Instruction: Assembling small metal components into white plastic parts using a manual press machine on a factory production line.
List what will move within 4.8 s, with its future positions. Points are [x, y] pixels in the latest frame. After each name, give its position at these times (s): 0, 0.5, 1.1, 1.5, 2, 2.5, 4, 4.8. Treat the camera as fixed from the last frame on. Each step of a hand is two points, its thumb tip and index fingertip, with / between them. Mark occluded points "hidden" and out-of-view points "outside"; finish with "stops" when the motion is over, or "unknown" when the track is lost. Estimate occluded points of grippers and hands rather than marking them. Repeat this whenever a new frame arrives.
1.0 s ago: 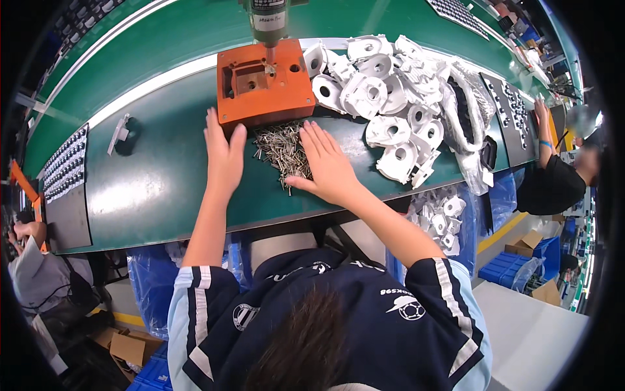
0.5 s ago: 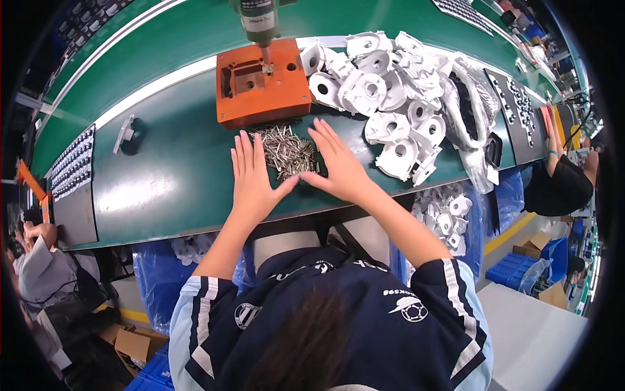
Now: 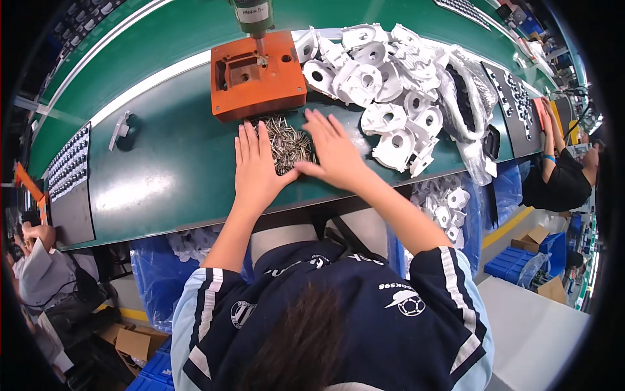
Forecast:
pile of small metal pins: [287, 145] [279, 143] [275, 139] [285, 134] stops
bunch of white plastic parts: hidden hidden hidden hidden [419, 251] [419, 251] [405, 247] [405, 245]
left hand: [299, 168]/[258, 122] [290, 180]/[247, 140] [289, 167]/[259, 134] [297, 182]/[302, 180] [292, 156]/[296, 160] [425, 231]/[420, 221] [398, 223]/[395, 204] [397, 222]/[395, 203]
right hand: [297, 164]/[306, 123] [297, 197]/[309, 144] [290, 198]/[294, 138] [407, 209]/[402, 200] [440, 229]/[440, 235] [403, 260]/[402, 272] [393, 259]/[403, 269] [399, 258]/[394, 263]

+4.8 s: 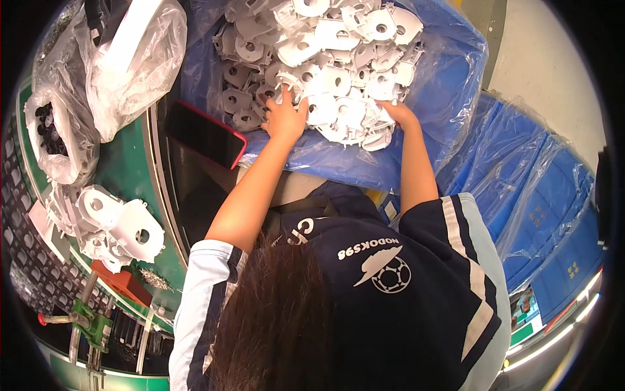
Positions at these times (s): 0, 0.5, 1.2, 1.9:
right hand: [375, 103]/[384, 102] [393, 100]/[394, 104] [391, 106]/[379, 108] [380, 107]/[365, 111]

